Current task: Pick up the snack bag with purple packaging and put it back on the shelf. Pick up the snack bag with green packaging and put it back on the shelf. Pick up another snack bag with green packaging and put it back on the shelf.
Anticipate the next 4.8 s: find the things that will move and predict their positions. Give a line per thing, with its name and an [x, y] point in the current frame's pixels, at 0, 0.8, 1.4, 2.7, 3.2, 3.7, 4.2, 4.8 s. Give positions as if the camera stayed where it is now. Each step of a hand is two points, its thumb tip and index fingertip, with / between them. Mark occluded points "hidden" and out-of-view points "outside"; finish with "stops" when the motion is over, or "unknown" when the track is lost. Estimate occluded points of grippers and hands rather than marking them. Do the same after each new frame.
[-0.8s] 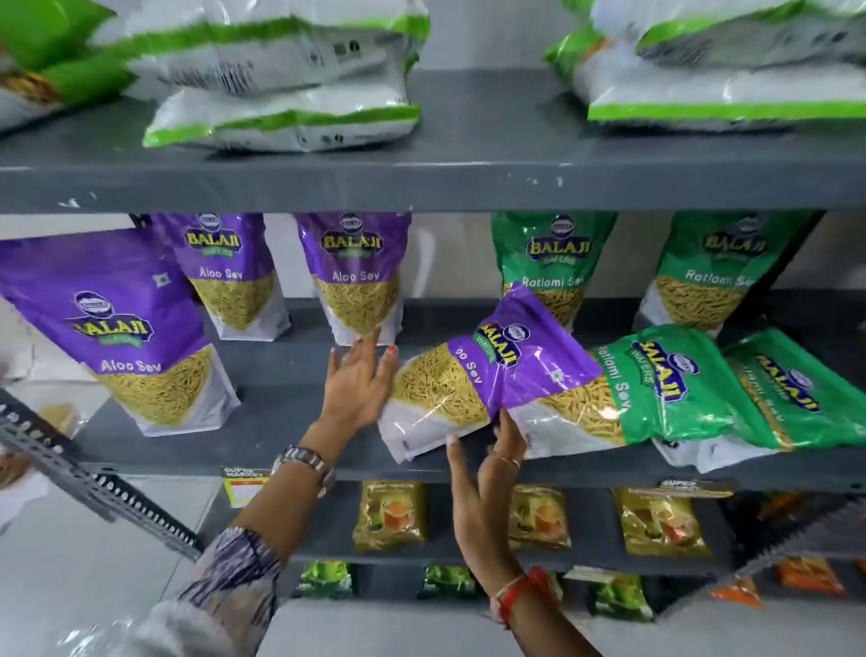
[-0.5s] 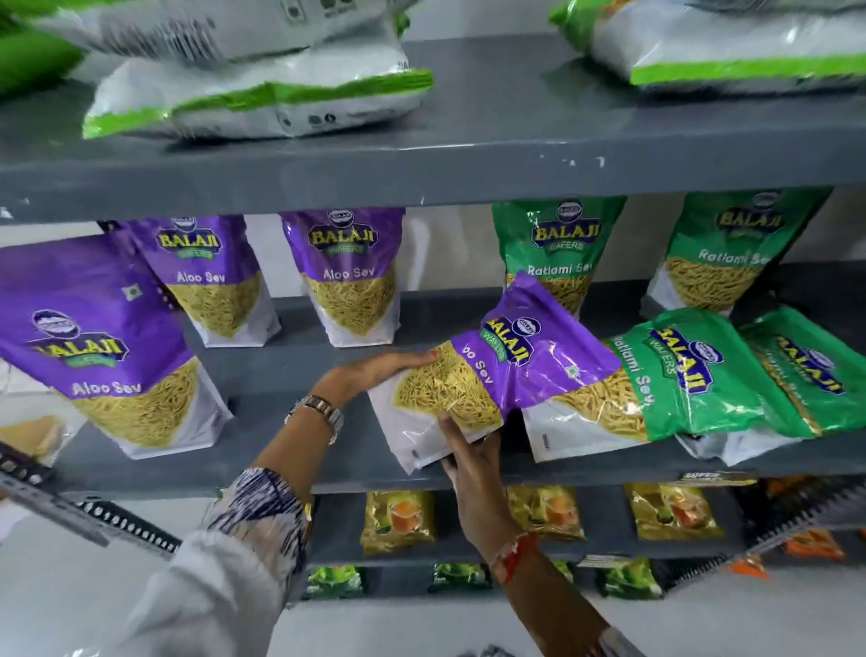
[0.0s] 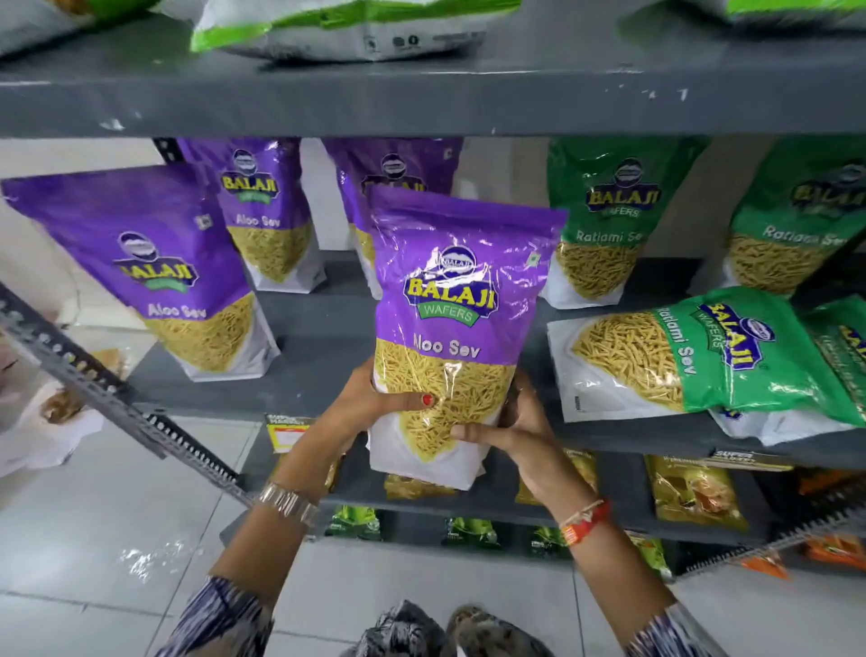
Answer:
purple Aloo Sev snack bag: [449, 332] [366, 286] [351, 297] stops
green Ratlami Sev snack bag: [690, 359] [690, 359] [690, 359] [609, 322] [600, 293] stops
green Ratlami Sev snack bag: [836, 359] [836, 359] [836, 359] [836, 359] [836, 359] [836, 359] outside outside
left hand: [431, 408]/[422, 365] [364, 351]/[333, 292] [471, 351]/[459, 316] [604, 417]/[565, 351] [595, 372]/[541, 309] [791, 347]/[764, 325] [814, 428]/[778, 403] [840, 491]/[817, 438]
right hand: [454, 439]/[477, 375] [397, 367]/[414, 309] [529, 394]/[565, 393] [628, 412]/[650, 363] [609, 363]/[626, 320] [803, 388]/[793, 411] [817, 442]/[816, 443] outside

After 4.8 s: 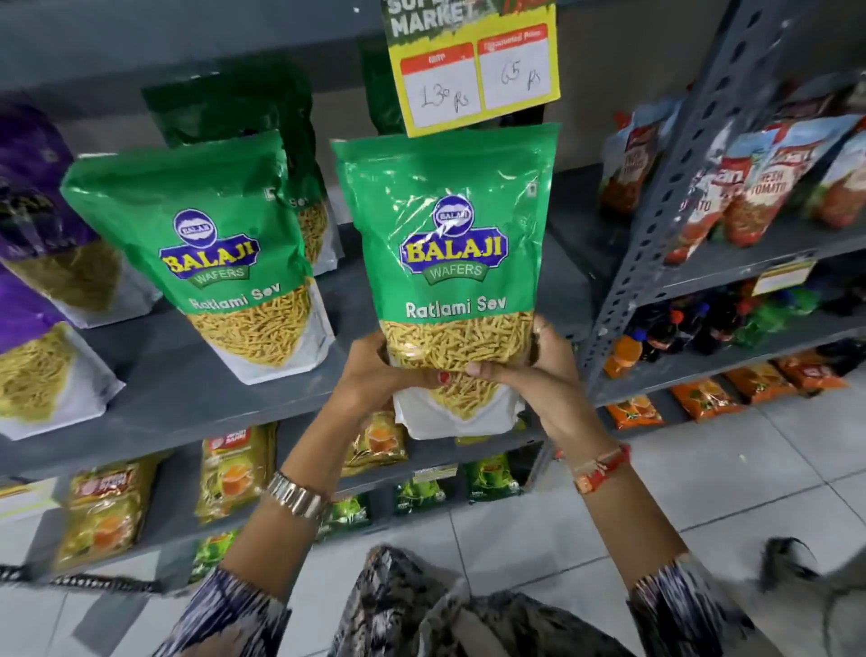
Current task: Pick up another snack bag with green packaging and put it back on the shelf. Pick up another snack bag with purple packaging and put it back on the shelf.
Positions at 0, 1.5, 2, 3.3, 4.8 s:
green Ratlami Sev snack bag: [216, 264] [216, 264] [230, 268] [344, 265] [344, 265]
green Ratlami Sev snack bag: [451, 278] [482, 237] [482, 237] [482, 237] hidden
left hand: [437, 384]/[424, 345] [423, 333]/[400, 305] [199, 317]/[204, 317] outside outside
right hand: [472, 373]/[495, 323] [493, 326]/[530, 295] [288, 344]/[325, 286] [27, 393]/[92, 327] outside

